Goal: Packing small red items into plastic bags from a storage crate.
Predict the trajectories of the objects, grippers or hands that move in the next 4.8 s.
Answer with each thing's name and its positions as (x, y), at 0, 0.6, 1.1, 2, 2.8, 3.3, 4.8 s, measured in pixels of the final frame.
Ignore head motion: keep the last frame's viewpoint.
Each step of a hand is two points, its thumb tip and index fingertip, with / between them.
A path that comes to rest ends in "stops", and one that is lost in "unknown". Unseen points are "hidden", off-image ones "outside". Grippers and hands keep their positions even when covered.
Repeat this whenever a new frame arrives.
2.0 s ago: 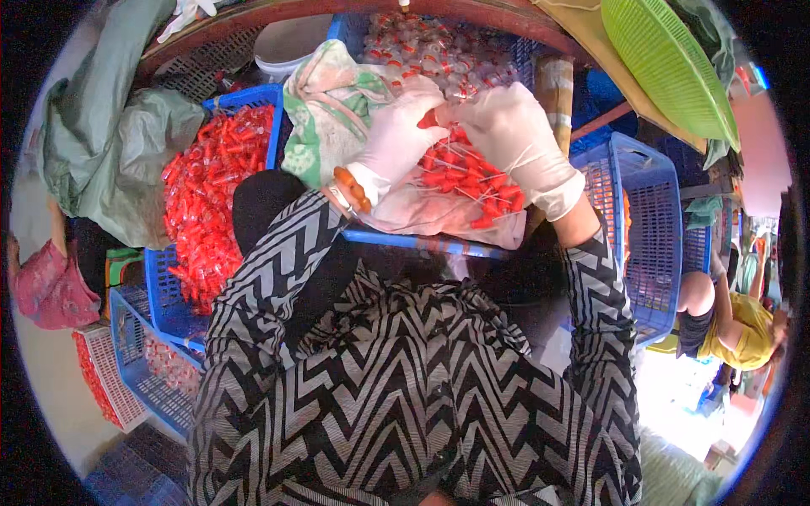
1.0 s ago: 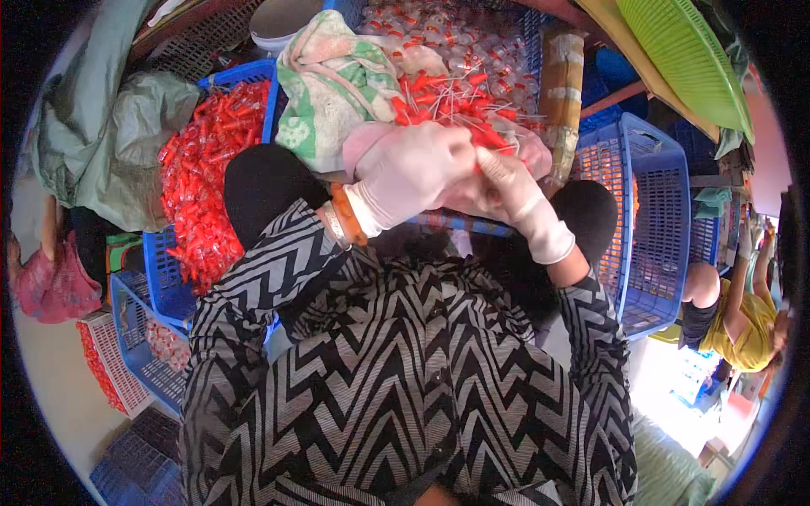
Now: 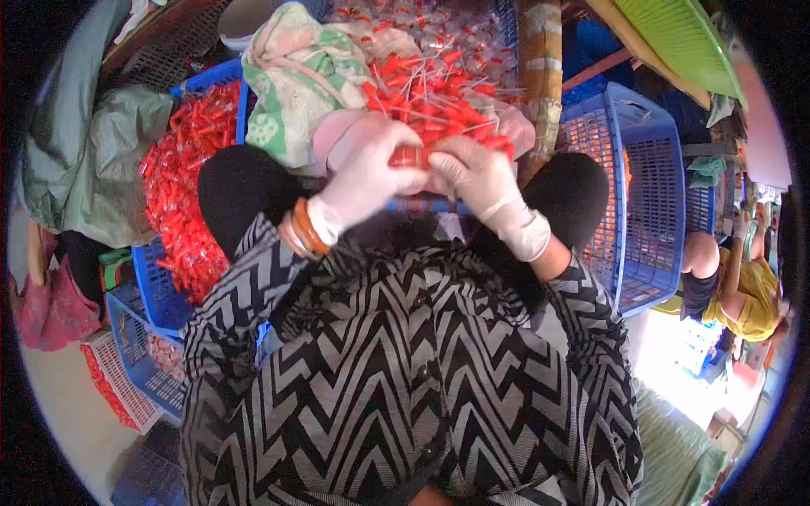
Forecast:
small clear bottle with red collar: (405, 157) (298, 116) hidden hidden hidden hidden hidden
red applicator cap: (427, 158) (322, 102) hidden hidden hidden hidden hidden
small clear bottle with red collar: hidden hidden hidden outside outside outside (430, 81)
red applicator cap: hidden hidden hidden (519, 100) outside (457, 11) (452, 81)
left hand: (421, 173)/(416, 145) (301, 130)/(291, 90) (404, 41)/(406, 28) (374, 6)/outside outside outside (458, 109)/(460, 83)
right hand: (432, 159)/(433, 159) (442, 114)/(451, 93) (474, 105)/(470, 90) (513, 70)/(486, 74) outside outside (435, 48)/(437, 28)

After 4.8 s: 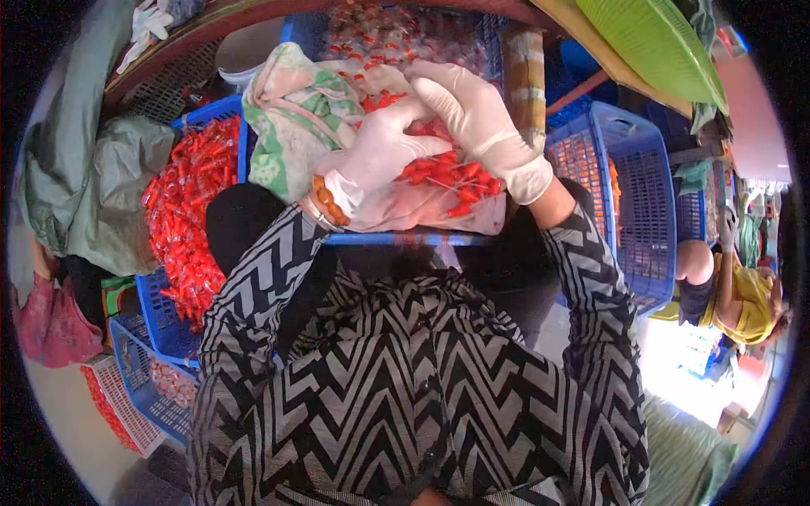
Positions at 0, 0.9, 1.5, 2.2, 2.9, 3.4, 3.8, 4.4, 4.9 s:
small clear bottle with red collar: (419, 124) (418, 160) (307, 153) (184, 159) hidden hidden hidden hidden hidden
red applicator cap: (439, 124) (451, 160) (438, 192) (201, 139) hidden hidden hidden hidden hidden
small clear bottle with red collar: hidden hidden hidden hidden hidden (439, 53) (344, 28) (363, 16) (358, 17)
red applicator cap: hidden hidden hidden hidden hidden hidden (474, 156) (469, 8) (441, 45)
left hand: (446, 150)/(447, 124) (429, 188)/(431, 162) (426, 214)/(430, 181) (194, 160)/(177, 133) (472, 101)/(465, 84) (445, 63)/(444, 44) (353, 38)/(343, 19) (377, 25)/(364, 7) (374, 26)/(363, 9)
right hand: (422, 94)/(423, 71) (447, 161)/(453, 150) (445, 178)/(439, 213) (435, 142)/(437, 126) (431, 173)/(430, 168) (435, 158)/(431, 151) (462, 120)/(432, 130) outside outside/(406, 12)

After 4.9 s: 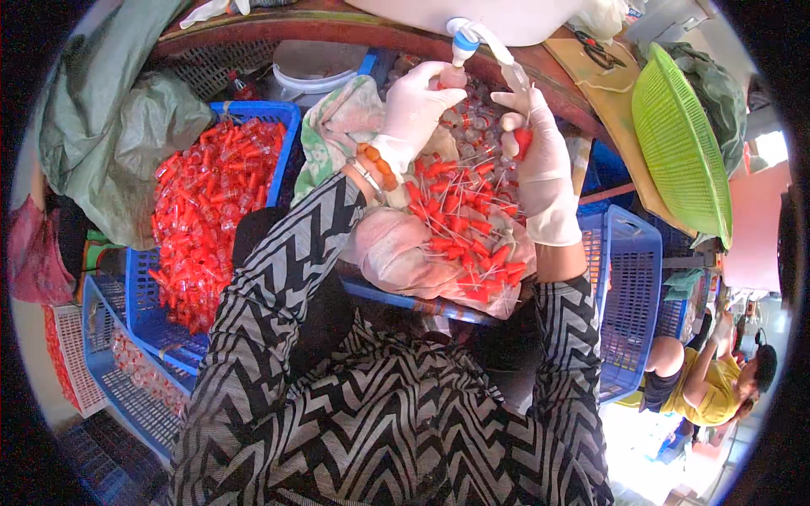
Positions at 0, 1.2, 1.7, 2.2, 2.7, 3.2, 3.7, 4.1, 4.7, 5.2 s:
small clear bottle with red collar: (451, 78) (472, 135) (465, 195) (473, 219) (480, 239) (477, 244) hidden hidden hidden hidden
red applicator cap: (521, 142) (498, 152) (491, 197) (498, 247) (492, 243) (495, 248) hidden hidden hidden hidden
small clear bottle with red collar: hidden hidden hidden hidden hidden hidden hidden hidden (460, 157) (457, 122)
white tap lever with clear extension: (513, 72) (532, 62) stops
left hand: (463, 95)/(457, 72) (470, 147)/(478, 111) (478, 210)/(477, 187) (480, 248)/(500, 231) (476, 244)/(490, 228) (471, 260)/(491, 236) (213, 144)/(199, 121) (472, 169)/(473, 164) (459, 163)/(464, 155) (454, 133)/(453, 120)
right hand: (537, 92)/(500, 96) (500, 139)/(500, 153) (491, 166)/(491, 134) (489, 241)/(482, 254) (502, 226)/(486, 237) (506, 233)/(487, 232) (470, 201)/(471, 193) (499, 212)/(496, 204) (487, 231)/(477, 227) (491, 205)/(486, 201)

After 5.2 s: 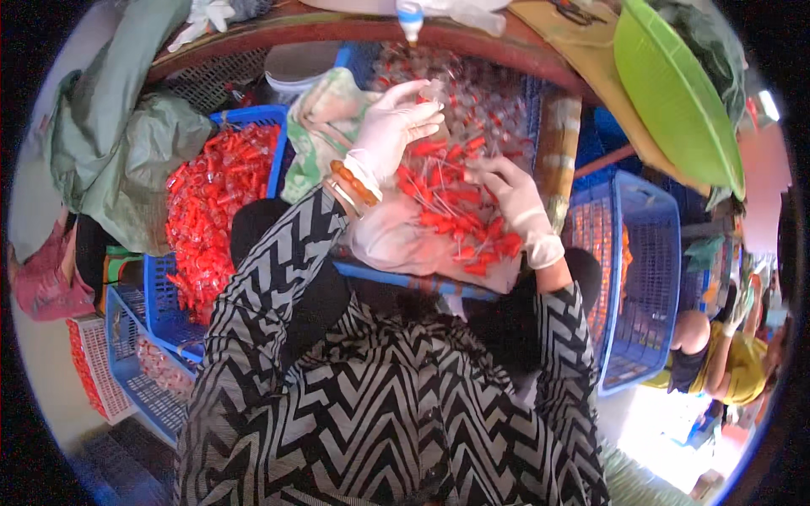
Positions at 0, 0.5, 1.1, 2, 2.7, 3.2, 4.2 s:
small clear bottle with red collar: (432, 94) (412, 50) (411, 47) (425, 60) (453, 116) (477, 145) hidden
red applicator cap: hidden (505, 193) (491, 84) (499, 101) (490, 116) (506, 149) hidden
white tap lever with clear extension: (478, 19) (478, 19) (463, 27) (469, 11) stops
left hand: (429, 104)/(428, 93) (419, 60)/(412, 42) (420, 59)/(414, 38) (434, 73)/(427, 52) (463, 131)/(467, 100) (487, 158)/(487, 163) (466, 233)/(484, 217)
right hand: (481, 174)/(475, 171) (499, 158)/(486, 169) (489, 35)/(462, 38) (502, 55)/(471, 68) (472, 103)/(482, 90) (501, 156)/(499, 120) (494, 201)/(476, 206)

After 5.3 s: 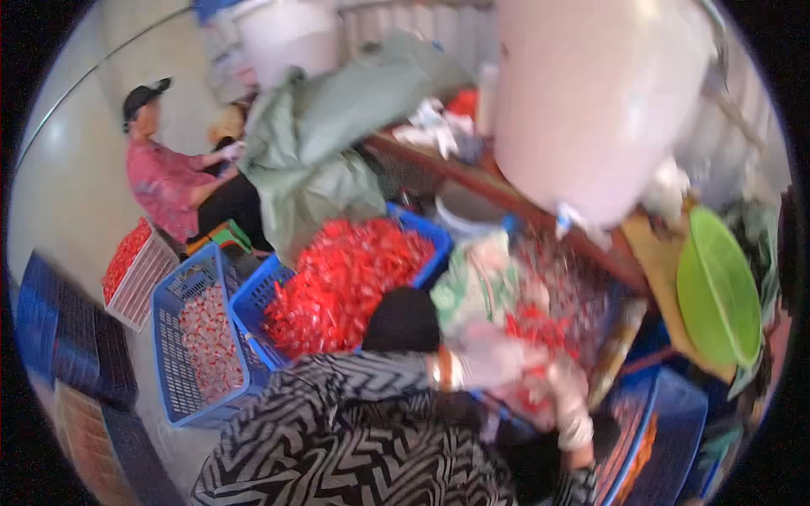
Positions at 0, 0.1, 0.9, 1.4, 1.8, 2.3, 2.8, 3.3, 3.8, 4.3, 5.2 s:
small clear bottle with red collar: hidden hidden hidden hidden hidden (563, 300) (545, 269) (553, 235) (552, 235) (553, 236) (565, 297)
red applicator cap: hidden hidden hidden (586, 345) (582, 350) (577, 341) (575, 296) (600, 299) (588, 288) (586, 289) (584, 302)
white tap lever with clear extension: (595, 234) (595, 234) (595, 234) (595, 234) (595, 234) (595, 234) (595, 234) (595, 234) (590, 240) (591, 241) (616, 234)
left hand: (524, 377)/(525, 370) (497, 326)/(509, 319) (526, 276)/(529, 270) (564, 280)/(569, 275) (553, 308)/(556, 299) (555, 285)/(561, 285) (546, 281)/(551, 265) (558, 244)/(559, 227) (558, 247)/(558, 230) (557, 246)/(558, 232) (570, 310)/(580, 287)
right hand: (556, 362)/(540, 367) (583, 343)/(564, 342) (541, 351)/(546, 351) (602, 342)/(579, 335) (590, 339)/(573, 338) (586, 322)/(587, 311) (577, 282)/(568, 279) (615, 267)/(594, 265) (603, 254)/(584, 255) (603, 253)/(580, 255) (579, 294)/(588, 301)

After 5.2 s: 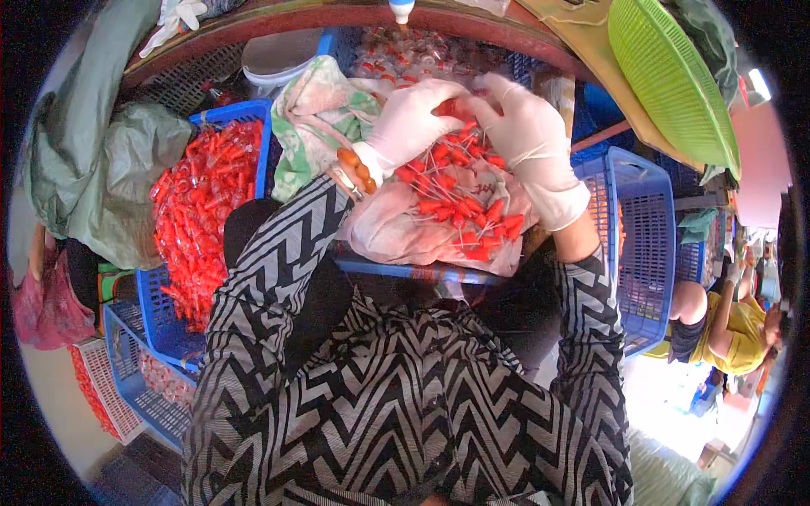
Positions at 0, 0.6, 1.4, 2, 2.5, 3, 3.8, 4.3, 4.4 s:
small clear bottle with red collar: (448, 109) (443, 164) (435, 241) hidden hidden hidden hidden hidden hidden
red applicator cap: (478, 106) (471, 164) (455, 239) hidden hidden hidden hidden hidden hidden
small clear bottle with red collar: hidden hidden hidden hidden hidden (455, 143) (385, 50) (392, 42) (391, 45)
red applicator cap: hidden hidden hidden hidden (514, 169) (503, 172) (448, 175) (497, 81) (510, 57)
left hand: (463, 123)/(463, 88) (456, 181)/(459, 166) (439, 255)/(443, 224) (274, 154)/(269, 121) (435, 120)/(426, 112) (450, 140)/(453, 134) (395, 58)/(387, 40) stops
right hand: (467, 99)/(484, 102) (463, 163)/(460, 163) (457, 229)/(457, 248) (451, 209)/(453, 193) (520, 148)/(491, 136) (495, 138)/(483, 144) (438, 156)/(417, 161) (495, 38)/(463, 46) (506, 7)/(478, 19)

